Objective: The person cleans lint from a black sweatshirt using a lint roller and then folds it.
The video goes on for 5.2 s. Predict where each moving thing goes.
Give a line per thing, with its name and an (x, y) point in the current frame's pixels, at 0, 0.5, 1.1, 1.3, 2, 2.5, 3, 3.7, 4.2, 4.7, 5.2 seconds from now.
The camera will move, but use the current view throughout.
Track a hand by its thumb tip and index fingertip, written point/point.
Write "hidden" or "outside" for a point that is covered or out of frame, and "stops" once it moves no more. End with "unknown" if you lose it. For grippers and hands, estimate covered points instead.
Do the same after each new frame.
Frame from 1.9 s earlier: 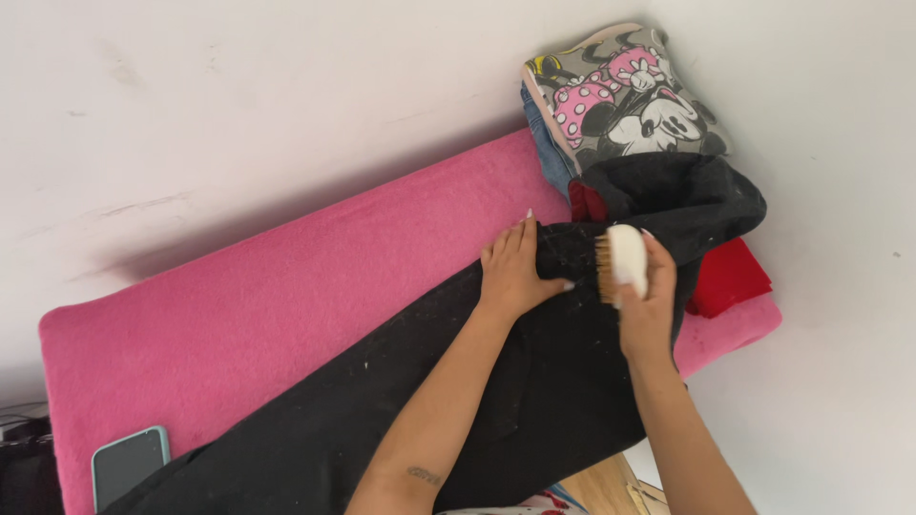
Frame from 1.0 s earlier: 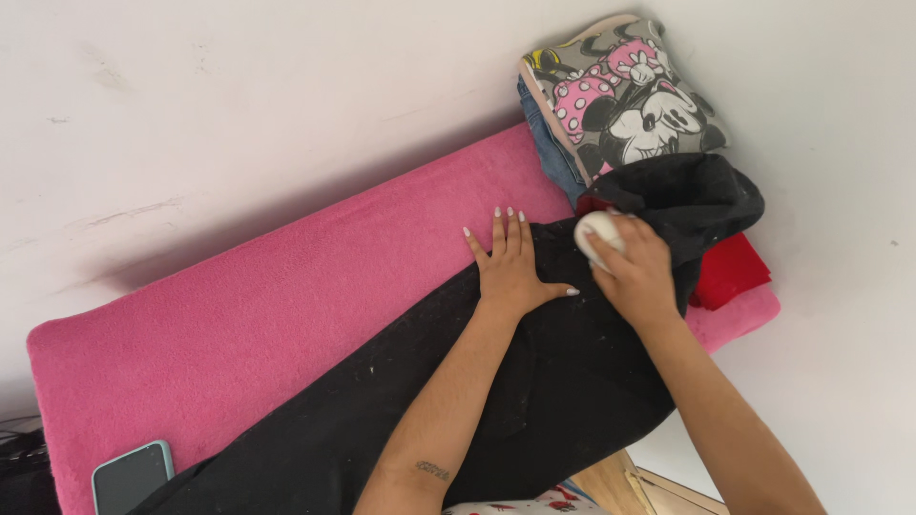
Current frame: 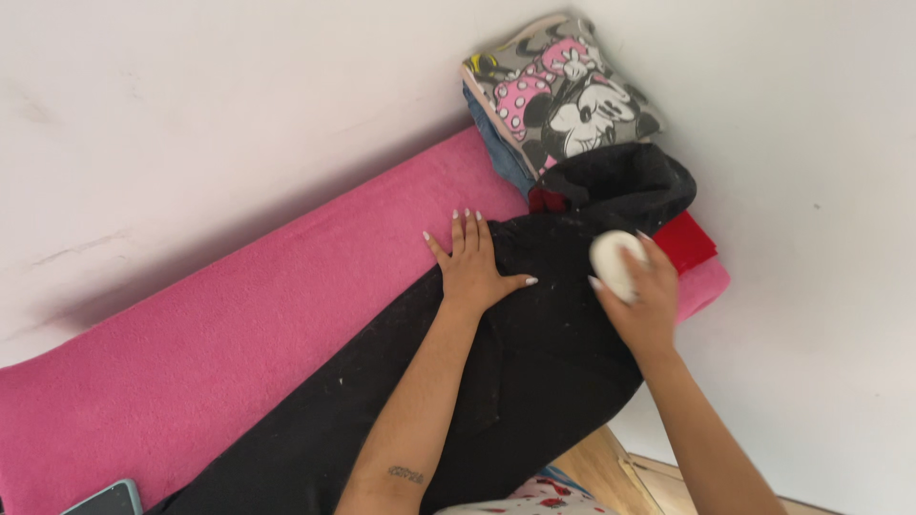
black sweatshirt: (469, 375) (516, 354) (561, 334) (535, 337) (495, 355) stops
white oval lint brush with tan bristles: (618, 263) (735, 263) (858, 263) (800, 259) (615, 240) (611, 223) (610, 222) (592, 276) (619, 269) (600, 259) (545, 280)
left hand: (532, 280)/(480, 214) (581, 192)/(558, 193) (657, 84)/(666, 61) (659, 113)/(640, 82) (527, 229)/(524, 220) (526, 224)/(523, 217) (526, 225)/(524, 218) (523, 221)/(520, 215) (523, 221)/(521, 214) (527, 221)/(526, 214) (527, 212)/(523, 203)
right hand: (600, 284)/(625, 247) (779, 265)/(730, 242) (911, 281)/(851, 231) (837, 273)/(793, 234) (605, 258)/(617, 223) (598, 239)/(613, 203) (594, 241)/(605, 205) (594, 291)/(599, 259) (604, 294)/(610, 261) (582, 286)/(585, 249) (538, 306)/(537, 270)

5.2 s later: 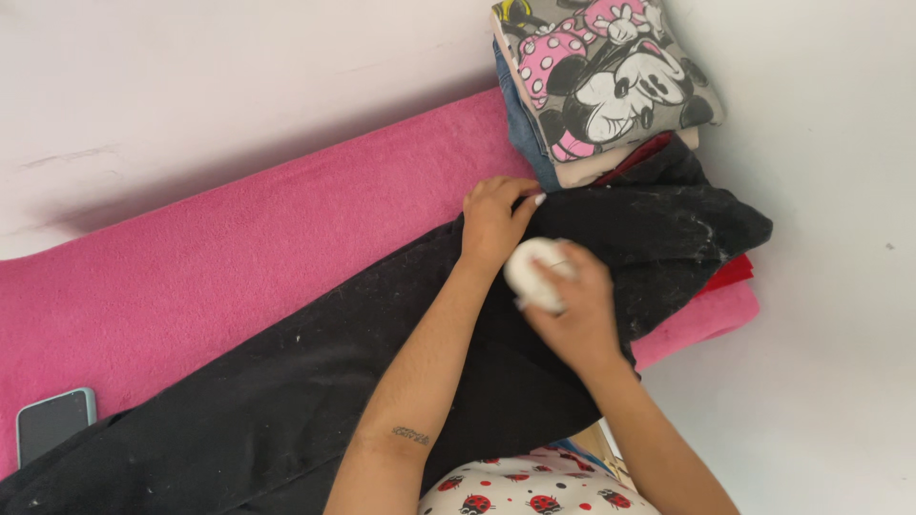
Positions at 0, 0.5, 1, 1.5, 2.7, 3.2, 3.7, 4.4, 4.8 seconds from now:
black sweatshirt: (472, 343) (470, 342) (469, 336) (471, 336) (486, 328) (459, 301) (425, 352) (404, 344) (425, 336)
white oval lint brush with tan bristles: (540, 273) (525, 271) (566, 270) (637, 255) (796, 290) (782, 338) (740, 333) (693, 422) (662, 397)
left hand: (538, 195)/(536, 184) (482, 160)/(505, 165) (494, 161)/(514, 170) (495, 163)/(515, 174) (548, 187)/(542, 200) (660, 245)/(657, 246) (626, 337)/(621, 337) (552, 398)/(555, 391) (546, 378)/(550, 375)
right hand: (528, 300)/(532, 261) (527, 290)/(527, 253) (559, 294)/(562, 257) (618, 279)/(630, 243) (770, 306)/(835, 278) (834, 351)/(780, 316) (803, 343)/(752, 312) (684, 428)/(721, 410) (627, 397)/(682, 384)

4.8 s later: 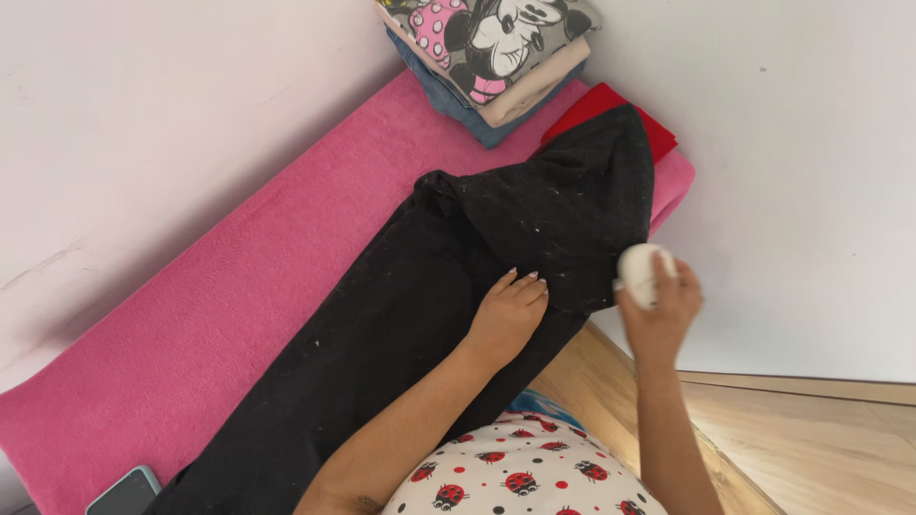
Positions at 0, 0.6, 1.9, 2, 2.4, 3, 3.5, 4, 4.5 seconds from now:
black sweatshirt: (429, 308) (432, 303) (419, 296) (417, 300) (419, 297) (420, 290) (423, 290) (428, 285) (448, 298)
white oval lint brush with tan bristles: (646, 275) (666, 249) (664, 250) (594, 268) (676, 292) (668, 262) (656, 272) (677, 269) (690, 259)
left hand: (546, 299)/(549, 297) (556, 307)/(551, 299) (529, 271)/(497, 210) (528, 271)/(497, 211) (529, 270)/(497, 210) (529, 270)/(498, 210) (528, 270)/(496, 210) (526, 270)/(496, 210) (580, 297)/(564, 227)
right hand: (619, 289)/(656, 255) (631, 260)/(674, 228) (628, 263)/(680, 233) (577, 288)/(607, 252) (641, 300)/(685, 268) (641, 275)/(687, 244) (634, 291)/(670, 257) (650, 286)/(691, 253) (713, 261)/(688, 237)

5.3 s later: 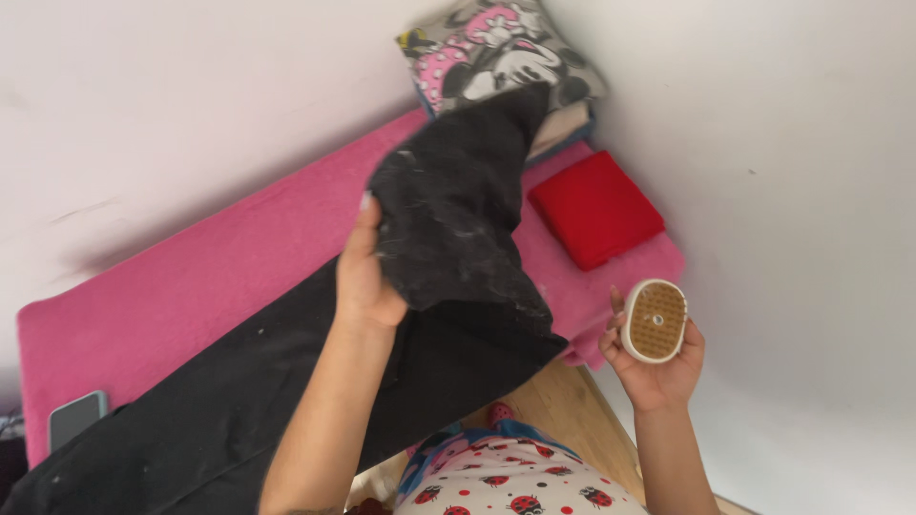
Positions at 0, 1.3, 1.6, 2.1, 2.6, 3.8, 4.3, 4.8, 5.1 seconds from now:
black sweatshirt: (322, 343) (247, 385) (272, 375) (286, 368) (279, 377) (257, 393) (258, 382) (296, 375) (305, 378)
white oval lint brush with tan bristles: (654, 320) (460, 336) (459, 343) (425, 358) (412, 348) (395, 294) (365, 281) (370, 318) (475, 304)
left hand: (376, 205)/(406, 189) (363, 389)/(332, 329) (413, 414)/(369, 334) (415, 425)/(373, 335) (414, 429)/(371, 335) (323, 358)/(330, 317) (319, 363)/(324, 323) (290, 375)/(285, 335) (291, 381)/(279, 335)
right hand: (692, 321)/(649, 291) (478, 366)/(510, 317) (481, 363)/(489, 323) (448, 379)/(456, 337) (438, 368)/(447, 326) (428, 309)/(423, 272) (383, 304)/(380, 263) (398, 336)/(405, 292) (502, 326)/(530, 282)

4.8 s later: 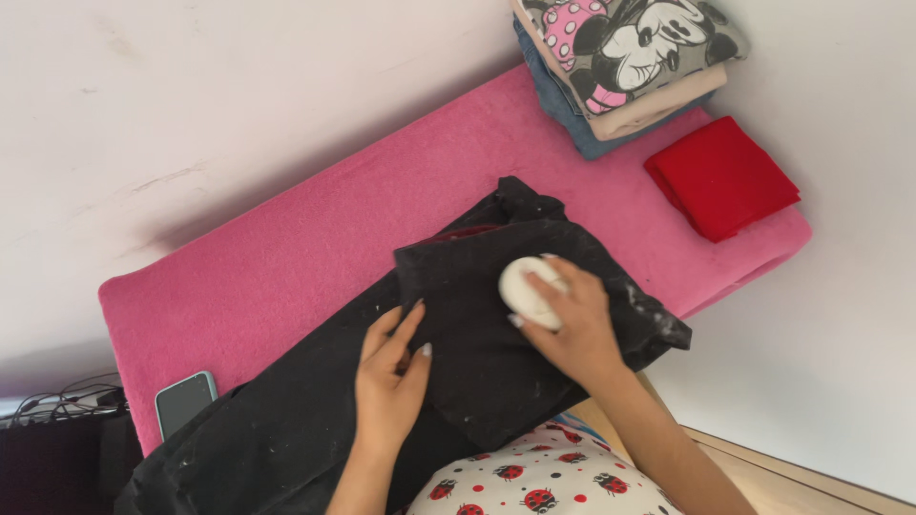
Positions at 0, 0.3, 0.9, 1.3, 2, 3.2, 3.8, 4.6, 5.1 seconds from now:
black sweatshirt: (426, 351) (427, 353) (402, 345) (399, 359) (367, 391) (417, 379) (417, 379) (405, 405) (406, 389)
white oval lint brush with tan bristles: (532, 292) (676, 279) (662, 310) (502, 409) (510, 339) (657, 229) stops
left hand: (422, 350)/(417, 309) (419, 356)/(398, 309) (460, 418)/(436, 338) (461, 433)/(457, 347) (451, 361)/(436, 322) (569, 316)/(542, 263) (547, 323)/(524, 277) (270, 502)/outside outside
right hand: (526, 310)/(540, 264) (648, 300)/(689, 254) (639, 326)/(663, 289) (518, 421)/(502, 413) (506, 374)/(497, 324) (699, 238)/(694, 219) (777, 306)/(773, 315) (551, 273)/(540, 216) (556, 247)/(545, 218)

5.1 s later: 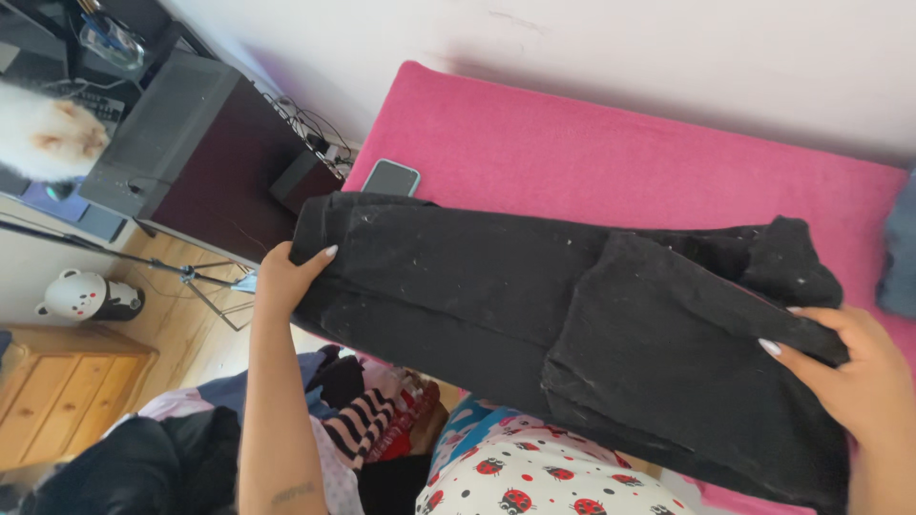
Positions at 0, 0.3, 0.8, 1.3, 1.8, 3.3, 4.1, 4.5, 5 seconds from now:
black sweatshirt: (558, 322) (586, 281) (573, 242) (585, 224) (664, 219) (689, 248) (688, 262) (785, 190) (670, 238)
left hand: (330, 250)/(314, 263) (309, 268)/(303, 265) (344, 299)/(345, 309) (404, 276)/(383, 205) (616, 287)/(597, 223) (723, 220)/(708, 181) (706, 164)/(662, 150) (679, 139)/(694, 80) (553, 254)/(546, 224)
right hand: (777, 347)/(796, 315) (841, 275)/(851, 256) (664, 210)/(684, 166) (582, 273)/(578, 228) (631, 250)/(644, 209) (837, 292)/(751, 255) (756, 301)/(809, 309) (839, 277)/outside (724, 367)/(767, 341)

